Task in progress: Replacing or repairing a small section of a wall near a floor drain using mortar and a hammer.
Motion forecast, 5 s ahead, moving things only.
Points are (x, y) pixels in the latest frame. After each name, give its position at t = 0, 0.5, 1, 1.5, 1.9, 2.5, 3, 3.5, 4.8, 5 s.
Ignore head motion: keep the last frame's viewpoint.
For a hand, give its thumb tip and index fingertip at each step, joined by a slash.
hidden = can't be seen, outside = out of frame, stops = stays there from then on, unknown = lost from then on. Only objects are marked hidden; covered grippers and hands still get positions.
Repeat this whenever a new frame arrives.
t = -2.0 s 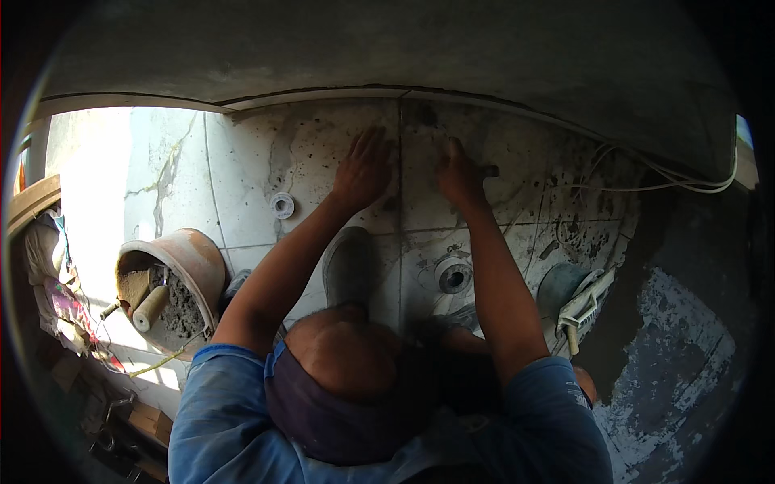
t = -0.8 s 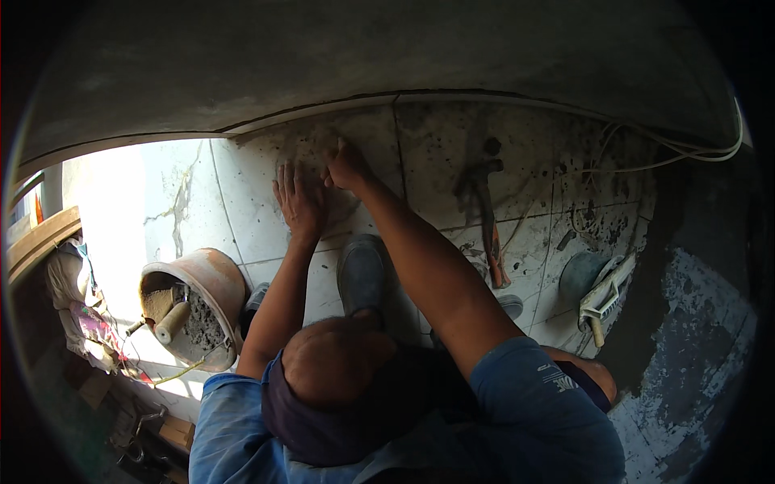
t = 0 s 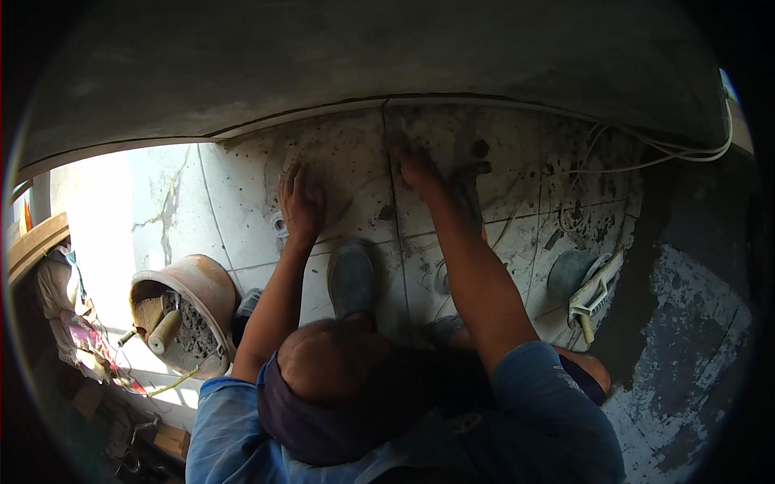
small mortar-stained scraper: (398, 140) (397, 126) (404, 128) (372, 123) (456, 120) (391, 182) (393, 214) stops
left hand: (316, 184)/(303, 163) (320, 187)/(310, 166) (350, 185)/(347, 165) (345, 186)/(342, 167) (328, 186)/(322, 167) (315, 171)/(296, 146) (328, 189)/(321, 167) (309, 214)/(307, 203) (349, 429)/(351, 431) (368, 435)/(365, 437)
right hand: (397, 141)/(396, 151) (393, 140)/(394, 145) (403, 141)/(400, 152) (380, 130)/(377, 140) (455, 122)/(448, 132) (392, 194)/(402, 175) (475, 220)/(479, 205) (577, 192)/(579, 182) (634, 66)/(689, 66) (622, 58)/(682, 61)

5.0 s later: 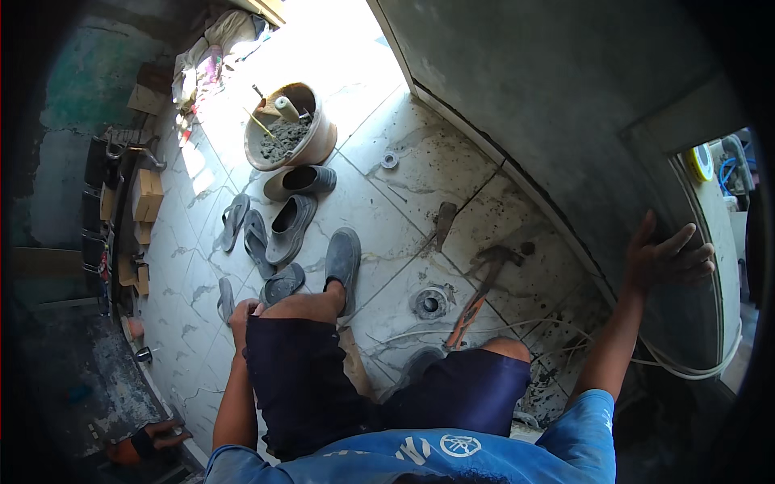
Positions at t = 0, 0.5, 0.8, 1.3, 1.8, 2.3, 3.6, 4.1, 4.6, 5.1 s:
small mortar-stained scraper: (444, 224) (444, 224) (444, 224) (453, 237) (465, 222) (470, 221) (451, 230) stops
blue and yellow paintbrush: hidden hidden hidden (236, 354) (259, 374) (247, 393) (231, 371) (283, 180) (411, 110) (472, 149)
left hand: (262, 307)/(258, 306) (280, 328)/(274, 324) (293, 324)/(289, 320) (283, 343)/(277, 339) (266, 373)/(265, 376) (244, 403)/(243, 403) (236, 389)/(233, 383) (288, 241)/(287, 233) (359, 212)/(367, 197) (344, 274)/(346, 258)
right hand: (646, 211)/(691, 223) (553, 242)/(566, 218) (491, 237)/(511, 250) (463, 227)/(485, 226) (471, 229)/(490, 216) (472, 229)/(494, 211) (408, 232)/(426, 226) (341, 209)/(331, 221) (409, 124)/(406, 125) (458, 154)/(457, 153)

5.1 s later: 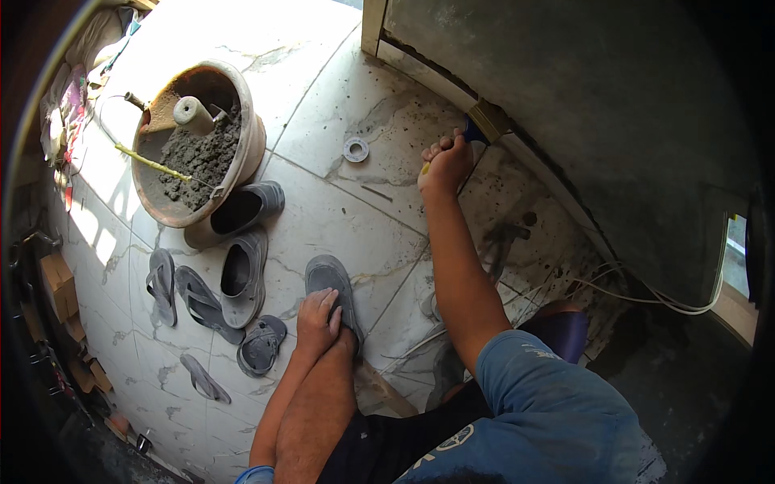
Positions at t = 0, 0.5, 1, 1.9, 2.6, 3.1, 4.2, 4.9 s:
blue and yellow paintbrush: (480, 126) (448, 100) (545, 190) (496, 135) (418, 78) (399, 68) (416, 78) hidden
left hand: (338, 312)/(337, 294) (340, 307)/(338, 289) (337, 306)/(338, 286) (349, 318)/(355, 293) (355, 318)/(363, 301) (354, 318)/(361, 300) (365, 322)/(368, 305) (354, 279)/(363, 268)
right hand: (453, 131)/(448, 127) (435, 124)/(427, 119) (521, 184)/(516, 181) (471, 143)/(461, 150) (412, 93)/(404, 96) (387, 90)/(382, 100) (430, 106)/(427, 110) (463, 160)/(478, 152)

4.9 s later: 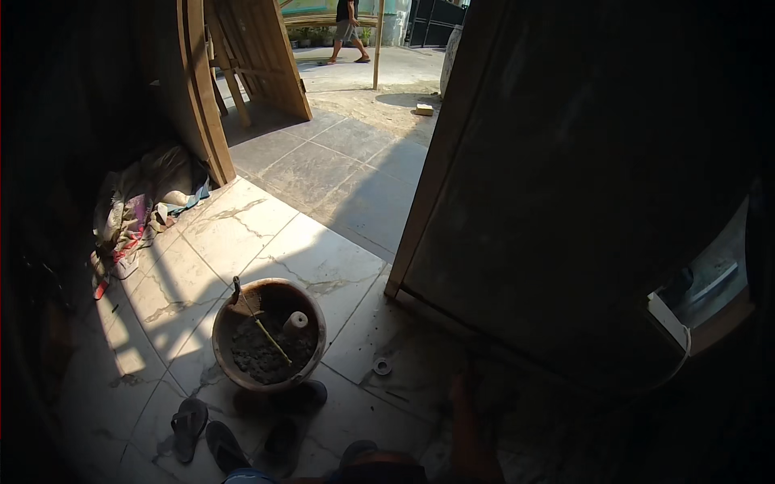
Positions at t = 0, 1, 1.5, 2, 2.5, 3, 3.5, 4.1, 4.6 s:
blue and yellow paintbrush: hidden (527, 372) (522, 374) (542, 379) (541, 378) (577, 397) (562, 389) (444, 330) (526, 377)
left hand: (375, 461)/(383, 452) (368, 479)/(374, 466) (365, 478)/(373, 465) (366, 479)/(373, 466) (367, 479)/(373, 465) (364, 478)/(374, 466) (366, 480)/(375, 467) stops
right hand: (457, 368)/(467, 360) (515, 387)/(510, 391) (530, 391)/(523, 398) (543, 392)/(537, 402) (534, 392)/(529, 395) (568, 401)/(563, 404) (552, 395)/(544, 401) (445, 348)/(437, 357) (515, 391)/(515, 392)

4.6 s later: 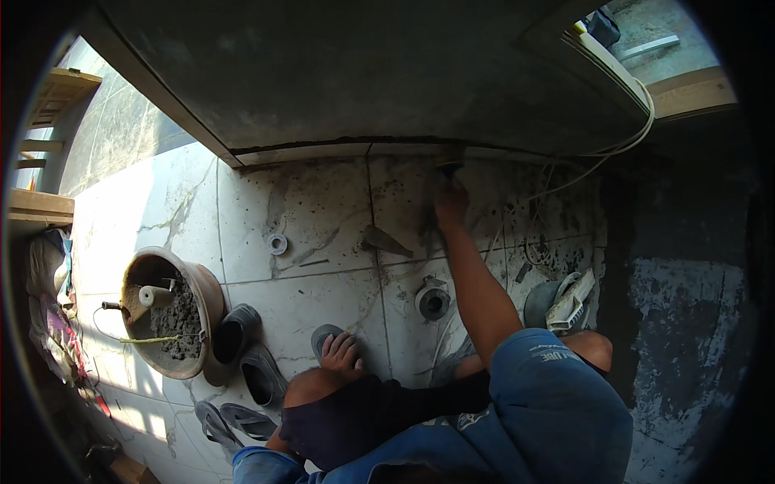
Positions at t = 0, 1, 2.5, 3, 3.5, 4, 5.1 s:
blue and yellow paintbrush: (449, 162) (433, 162) (254, 177) (287, 207) (265, 346) outside hidden
left hand: (359, 361)/(357, 345) (353, 362)/(349, 345) (362, 352)/(362, 343) (368, 354)/(363, 342) (283, 355)/(286, 335) outside (331, 283)/(324, 271)
right hand: (444, 184)/(446, 185) (439, 180)/(435, 188) (263, 195)/(264, 204) (299, 236)/(295, 239) (309, 352)/(288, 340) (270, 300)/(253, 291) (602, 306)/(596, 318)

